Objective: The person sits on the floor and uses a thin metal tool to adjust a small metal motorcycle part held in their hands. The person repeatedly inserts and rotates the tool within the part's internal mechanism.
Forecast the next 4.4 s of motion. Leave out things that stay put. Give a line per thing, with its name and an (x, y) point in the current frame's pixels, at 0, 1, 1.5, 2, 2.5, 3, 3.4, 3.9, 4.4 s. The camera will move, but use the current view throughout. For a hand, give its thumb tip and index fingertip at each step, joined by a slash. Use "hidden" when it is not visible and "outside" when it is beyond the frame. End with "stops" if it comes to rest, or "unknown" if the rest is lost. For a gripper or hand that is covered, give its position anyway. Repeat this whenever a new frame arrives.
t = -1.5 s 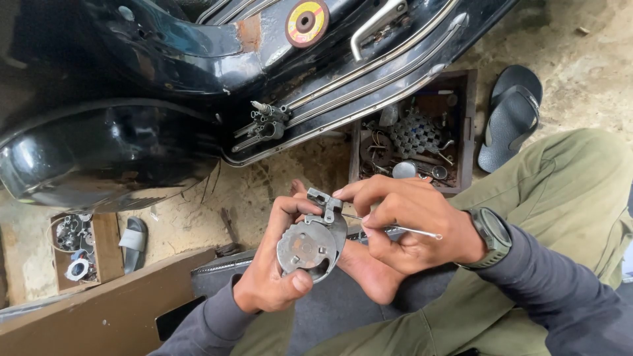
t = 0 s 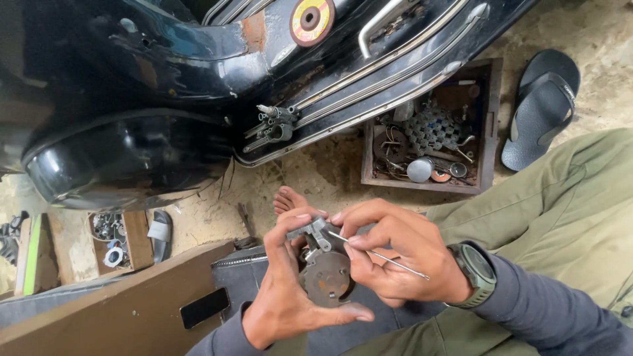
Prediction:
round grey metal gear selector part: (323, 265) (329, 274) (325, 289) (321, 272) (310, 262) (310, 259) (316, 263) (318, 264) (312, 266)
thin metal rod tool: (379, 255) (385, 262) (374, 240) (366, 225) (360, 234) (359, 237) (355, 239) (352, 246) (350, 250)
left hand: (366, 318)/(306, 221) (370, 325)/(311, 236) (351, 343)/(313, 244) (359, 317)/(313, 234) (346, 295)/(303, 229) (336, 290)/(307, 226) (295, 253)/(311, 228) (290, 243)/(319, 226) (285, 243)/(314, 227)
right hand: (351, 247)/(358, 243) (359, 254)/(370, 255) (349, 241)/(360, 236) (347, 229)/(357, 225) (344, 239)/(348, 235) (339, 243)/(349, 238) (333, 241)/(343, 239) (331, 245)/(339, 244) (331, 251)/(336, 247)

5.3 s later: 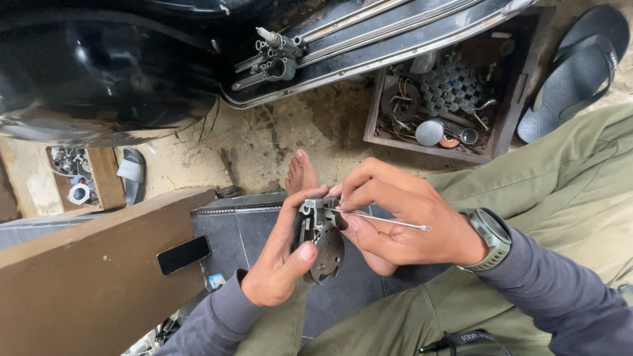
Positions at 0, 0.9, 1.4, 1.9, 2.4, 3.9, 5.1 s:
thin metal rod tool: (379, 219) (379, 222) (380, 220) (382, 223) (382, 227) (372, 233) (371, 231)
left hand: (311, 246)/(324, 193) (322, 259)/(326, 196) (321, 266)/(324, 199) (322, 270)/(319, 202) (322, 270)/(321, 204) (313, 225)/(320, 206) (315, 229)/(321, 209)
right hand: (348, 217)/(347, 209) (353, 220)/(354, 216) (350, 221)/(351, 219) (352, 228)/(353, 222) (351, 231)/(350, 223) (341, 229)/(346, 226) (347, 233)/(339, 225)

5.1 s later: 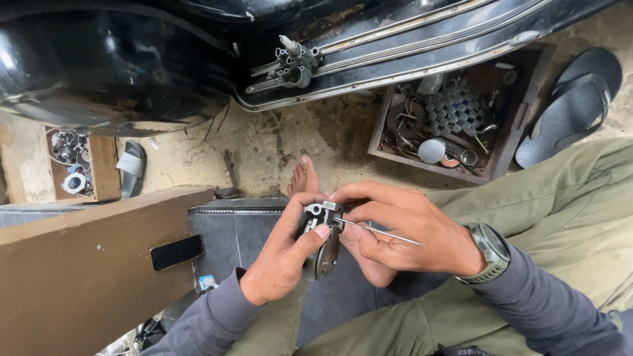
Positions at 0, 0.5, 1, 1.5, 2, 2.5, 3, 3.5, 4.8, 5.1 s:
left hand: (325, 226)/(331, 208) (328, 230)/(333, 210) (327, 230)/(333, 211) (328, 230)/(333, 207) (328, 232)/(332, 209) (329, 230)/(333, 208) (328, 228)/(331, 208) (327, 228)/(331, 209) (321, 216)/(326, 222) (323, 213)/(333, 214)

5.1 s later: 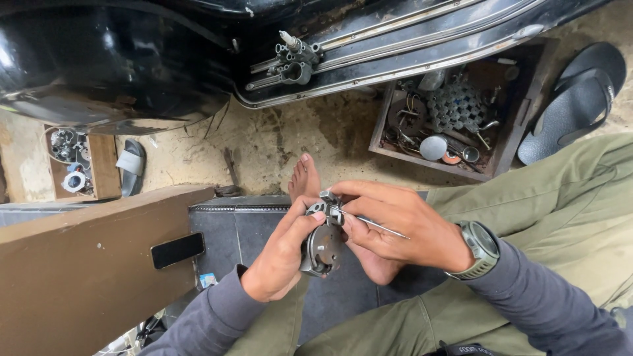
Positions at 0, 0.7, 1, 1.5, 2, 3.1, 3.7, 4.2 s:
round grey metal gear selector part: (321, 237) (324, 238) (324, 237) (323, 237) (322, 236) (324, 238) (323, 241) (332, 252)
thin metal rod tool: (373, 222) (373, 225) (369, 228) (370, 221) (373, 225) (375, 221) (395, 219) (403, 230)
left hand: (323, 212)/(333, 212) (324, 212)/(335, 213) (323, 211)/(333, 214) (321, 211)/(328, 216) (322, 210)/(329, 212) (321, 210)/(328, 218) (322, 210)/(336, 218) (333, 224)/(338, 227)
right hand: (349, 219)/(344, 216) (350, 222)/(349, 217) (347, 219)/(345, 216) (352, 216)/(347, 214) (350, 223)/(344, 214) (350, 222)/(343, 214) (371, 215)/(362, 215) (379, 229)/(366, 223)

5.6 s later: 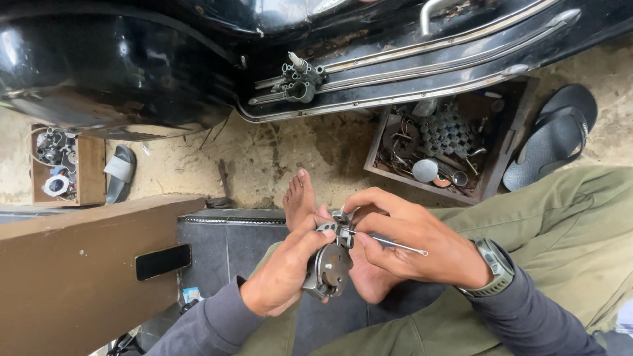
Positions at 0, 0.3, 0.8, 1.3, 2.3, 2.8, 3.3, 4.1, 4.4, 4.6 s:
thin metal rod tool: (388, 242) (381, 241) (382, 242) (382, 245) (375, 243) (373, 245) (378, 252) (372, 253) (383, 243) (378, 245)
left hand: (333, 230)/(342, 235) (329, 227)/(338, 238) (327, 228)/(336, 238) (331, 231)/(334, 240) (324, 229)/(330, 240) (322, 229)/(330, 240) (326, 231)/(331, 244) (326, 230)/(330, 238) (327, 231)/(336, 235) (327, 232)/(338, 233)
right hand: (362, 235)/(363, 240) (360, 238)/(358, 237) (357, 238)/(351, 234) (358, 238)/(354, 235) (353, 240)/(347, 235) (352, 241)/(347, 234) stops

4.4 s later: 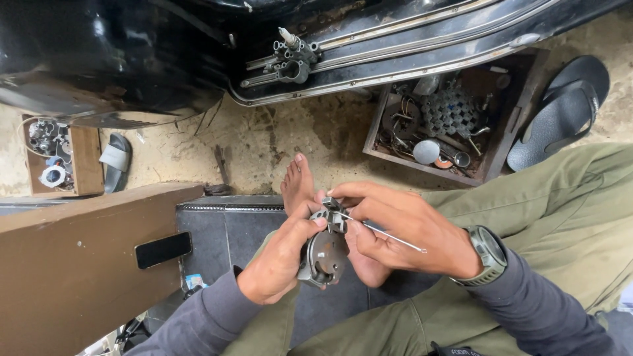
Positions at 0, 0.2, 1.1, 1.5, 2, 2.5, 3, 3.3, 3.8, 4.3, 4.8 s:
round grey metal gear selector part: (323, 246) (324, 245) (330, 267) (335, 256) (333, 253) (327, 249) (324, 248) (323, 249) (327, 245) stops
thin metal rod tool: (382, 231) (376, 234) (423, 237) (406, 238) (394, 240) (393, 229) (398, 216) (439, 217) (391, 189) (382, 209) (381, 212)
left hand: (323, 219)/(333, 222) (323, 220)/(336, 220) (331, 233)/(343, 242) (332, 232)/(337, 229) (329, 226)/(330, 232) (326, 219)/(339, 223) (326, 216)/(337, 222) (318, 220)/(336, 216) (324, 216)/(342, 201) (324, 213)/(346, 216) (324, 213)/(344, 220)
right hand: (356, 227)/(354, 224) (354, 228)/(349, 224) (389, 233)/(389, 244) (371, 237)/(377, 239) (363, 234)/(364, 229) (367, 224)/(360, 225) (374, 210)/(364, 204) (394, 204)/(404, 212) (370, 201)/(366, 190) (361, 217)/(355, 211) (361, 222)/(358, 214)

